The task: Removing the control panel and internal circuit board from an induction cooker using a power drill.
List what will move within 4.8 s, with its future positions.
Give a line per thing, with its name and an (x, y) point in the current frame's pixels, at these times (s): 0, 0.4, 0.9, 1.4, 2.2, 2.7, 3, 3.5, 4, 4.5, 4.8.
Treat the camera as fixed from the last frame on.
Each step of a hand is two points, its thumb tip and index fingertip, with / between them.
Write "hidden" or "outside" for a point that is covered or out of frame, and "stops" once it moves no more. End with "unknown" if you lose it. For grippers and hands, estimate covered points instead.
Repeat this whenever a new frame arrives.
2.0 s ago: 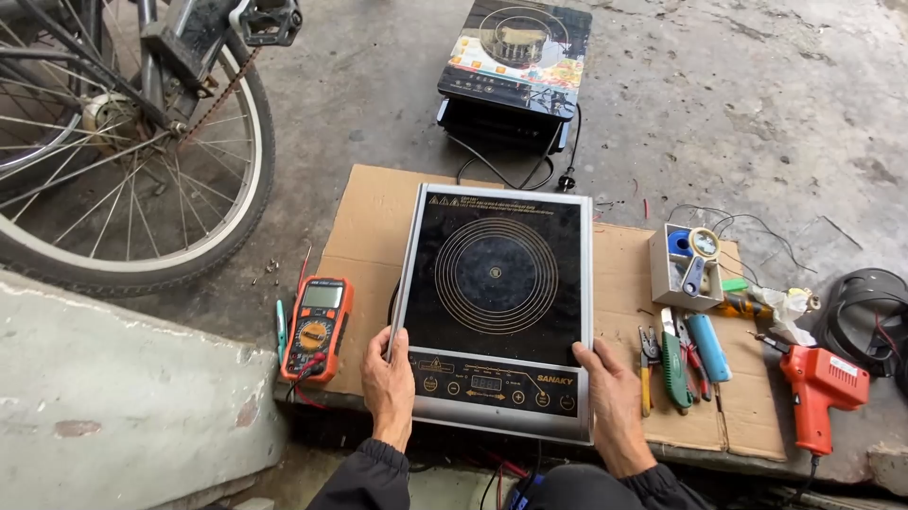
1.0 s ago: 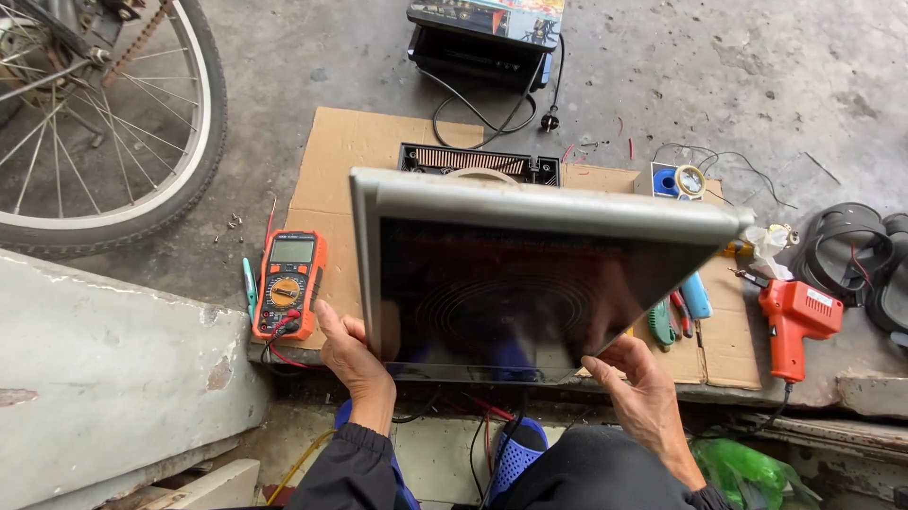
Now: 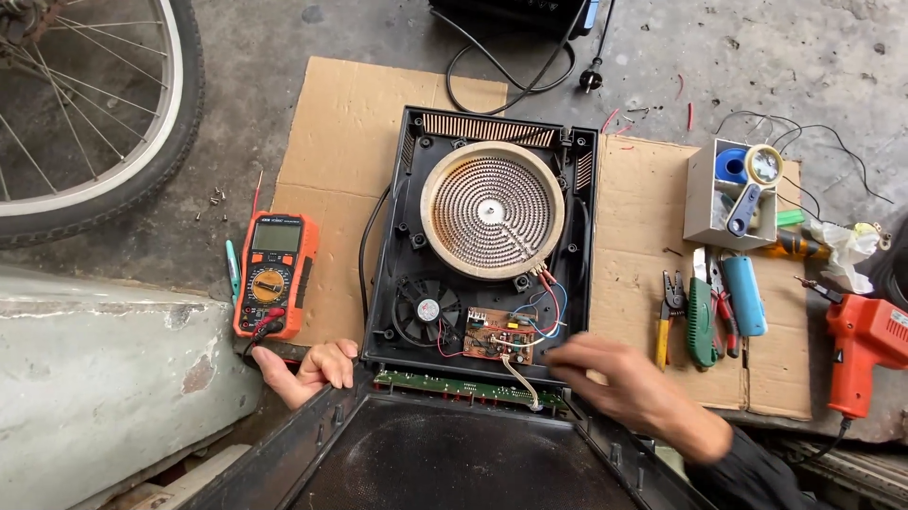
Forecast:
cooker top cover with glass and green control board: (461, 453) (449, 448) (443, 444) (450, 446) (512, 471) (594, 499) (557, 468) (497, 442) (384, 252) (736, 38) (829, 111)
left hand: (253, 365)/(328, 387) (262, 360)/(329, 384) (269, 357)/(327, 391) (276, 351)/(326, 388) (322, 397)/(301, 366) (257, 441)/(298, 433) (13, 489)/(147, 507) outside/(243, 475) outside/(281, 373) (305, 344)/(316, 279) (418, 415)/(418, 409)
right hand: (560, 380)/(542, 364) (516, 364)/(501, 352) (511, 373)/(497, 359) (530, 363)/(517, 362) (732, 414)/(653, 375) (799, 427)/(681, 379) (760, 507)/(702, 455) (827, 478)/(697, 408) outside unknown

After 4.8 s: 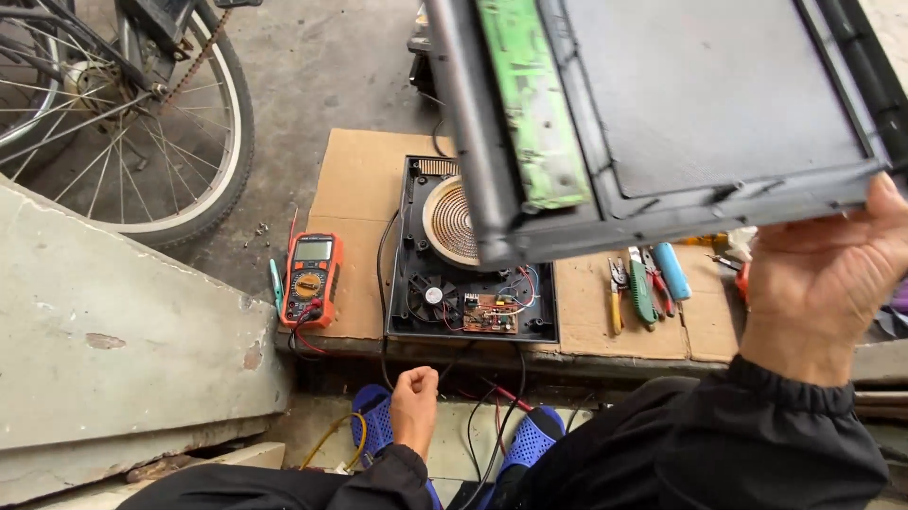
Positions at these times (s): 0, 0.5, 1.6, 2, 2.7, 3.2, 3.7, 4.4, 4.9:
cooker top cover with glass and green control board: (674, 113) (689, 130) (641, 84) (473, 170) (465, 228) (458, 226) (467, 232) stops
black cooker base with heating coil and fan: (461, 269) (470, 250) (461, 261) (461, 261) hidden hidden hidden hidden hidden
left hand: (432, 376)/(431, 377) (417, 338)/(422, 346) outside (293, 149)/(316, 156) (374, 282)/(372, 275) (375, 287)/(372, 283) (367, 295)/(363, 279) (413, 319)/(417, 268) (427, 339)/(412, 286)
right hand: (880, 194)/(864, 160) (844, 238)/(829, 222) (890, 130)/(903, 142) (624, 113)/(601, 120) (550, 173)/(538, 188) (576, 171)/(576, 163) (771, 354)/(773, 322) (727, 471)/(733, 451) (644, 270)/(645, 232)

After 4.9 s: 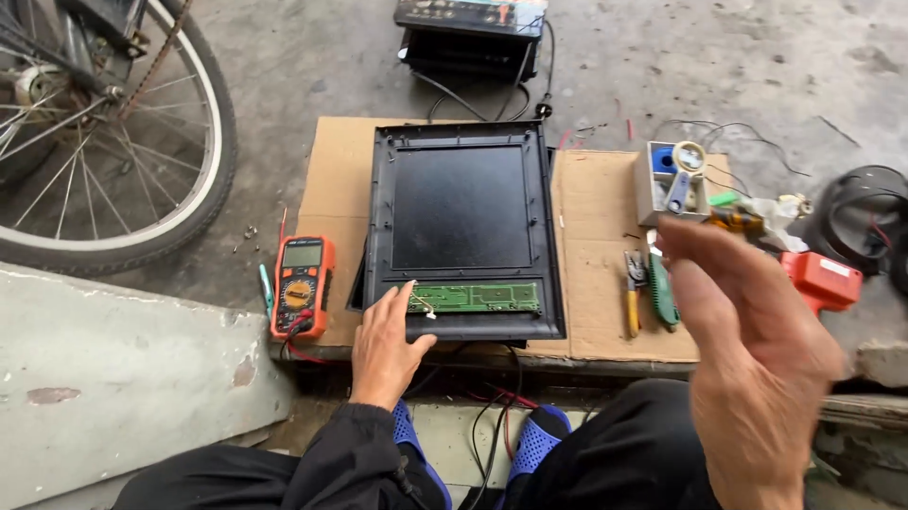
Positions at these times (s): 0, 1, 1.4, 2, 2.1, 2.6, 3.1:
left hand: (428, 341)/(408, 284) (410, 289)/(412, 272) (407, 289)/(409, 273) (405, 288)/(413, 281) (405, 287)/(413, 282) (402, 284)/(406, 267) (392, 280)/(394, 261)
right hand: (685, 280)/(684, 229) (546, 241)/(544, 223) stops

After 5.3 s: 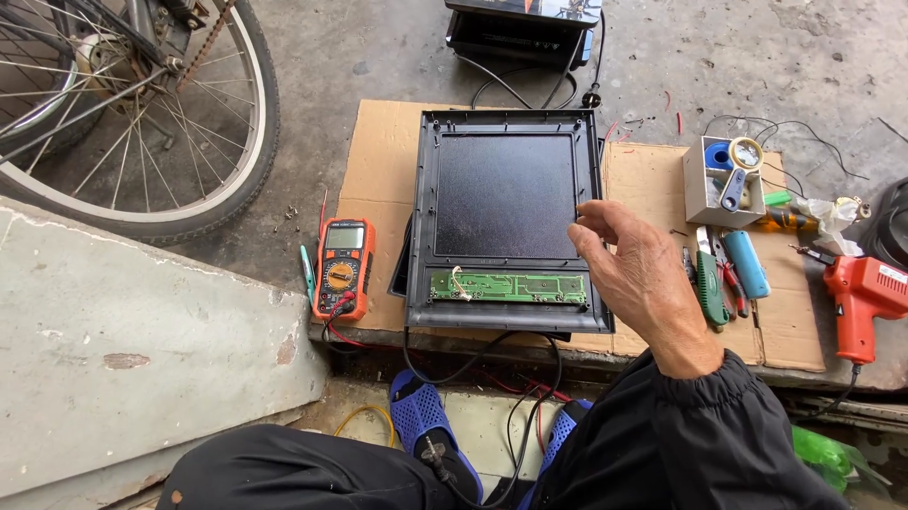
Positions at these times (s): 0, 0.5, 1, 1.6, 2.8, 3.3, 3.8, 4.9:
yellow and black cordless drill: hidden hidden hidden hidden outside hidden hidden (695, 310)
right hand: (576, 231)/(577, 210) (572, 229)/(575, 209) (707, 286)/(677, 281) (724, 295)/(715, 290) outside unknown

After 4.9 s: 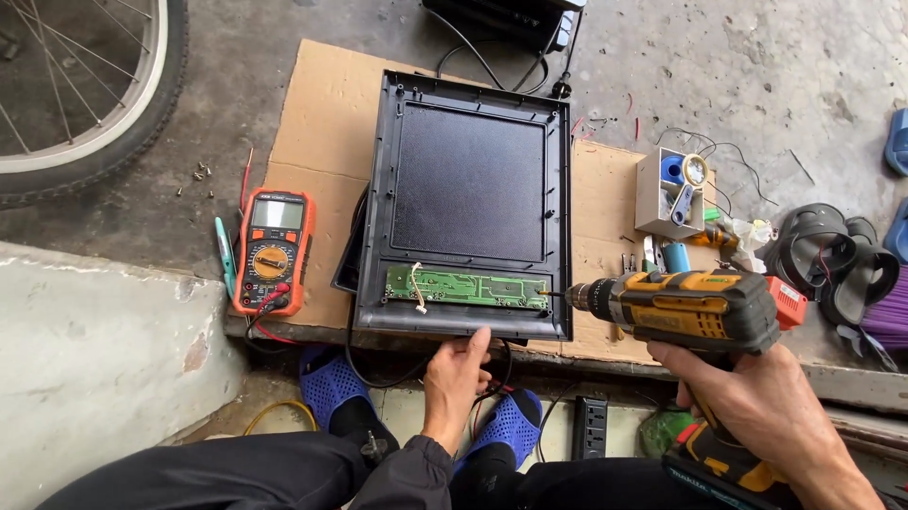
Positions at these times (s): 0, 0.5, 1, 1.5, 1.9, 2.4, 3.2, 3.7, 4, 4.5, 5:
yellow and black cordless drill: (695, 326) (688, 326) (681, 323) (658, 322) (660, 310) (651, 307) (654, 312) (699, 312) (673, 301) (645, 304) (647, 309)
small metal screw: hidden hidden hidden hidden hidden hidden hidden (541, 268) (507, 248) stops
left hand: (486, 336)/(483, 355) (477, 332)/(469, 353) (477, 333)/(468, 354) (474, 333)/(464, 355) (475, 330)/(467, 353) (513, 317)/(504, 316) (531, 294)/(527, 292) (522, 265)/(513, 272) (492, 262)/(493, 251) (467, 329)/(465, 353) (462, 331)/(465, 344)
right hand: (661, 357)/(665, 355) (657, 359)/(663, 354) (650, 355)/(655, 353) (645, 362)/(643, 338) (632, 344)/(626, 326) (631, 343)/(626, 325) (632, 349)/(624, 321) (659, 341)/(651, 342) (640, 340)/(631, 335) (619, 347)/(611, 342) (621, 349)/(614, 342)

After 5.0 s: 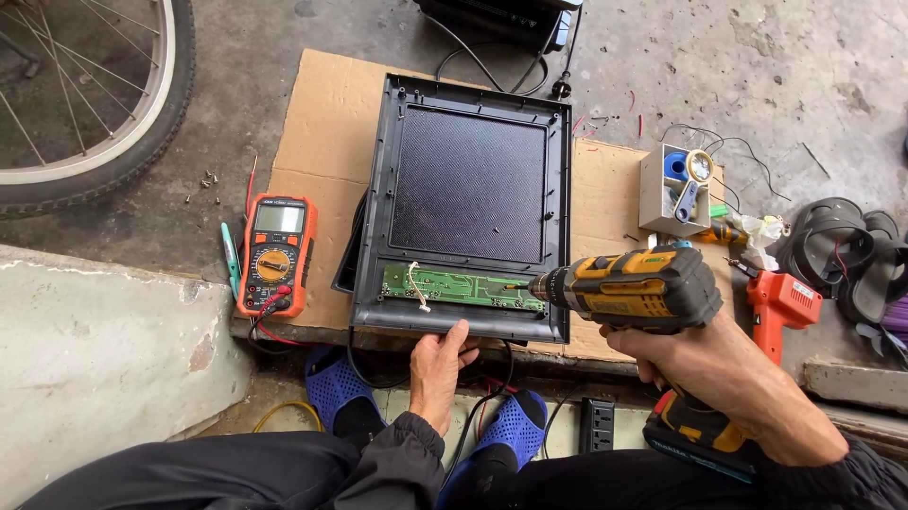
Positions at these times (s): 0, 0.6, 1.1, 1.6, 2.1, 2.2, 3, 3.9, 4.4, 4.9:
yellow and black cordless drill: (641, 300) (614, 298) (591, 283) (593, 283) (602, 294) (621, 295) (563, 275) (508, 272) (473, 279) (465, 276)
left hand: (461, 326)/(465, 340) (449, 337)/(454, 347) (475, 331)/(475, 352) (497, 299)/(493, 294) (496, 296)/(488, 298) (493, 294)/(485, 295) (441, 321)/(385, 280) (384, 287)/(373, 282) (380, 292)/(376, 279) (425, 302)/(414, 287)
right hand: (615, 341)/(609, 335) (600, 349)/(588, 319) (581, 334)/(571, 301) (592, 331)/(584, 332) (583, 337)/(594, 329) (603, 344)/(597, 313) (551, 330)/(540, 305) (494, 331)/(495, 327) (469, 334)/(483, 298) (463, 325)/(470, 291)

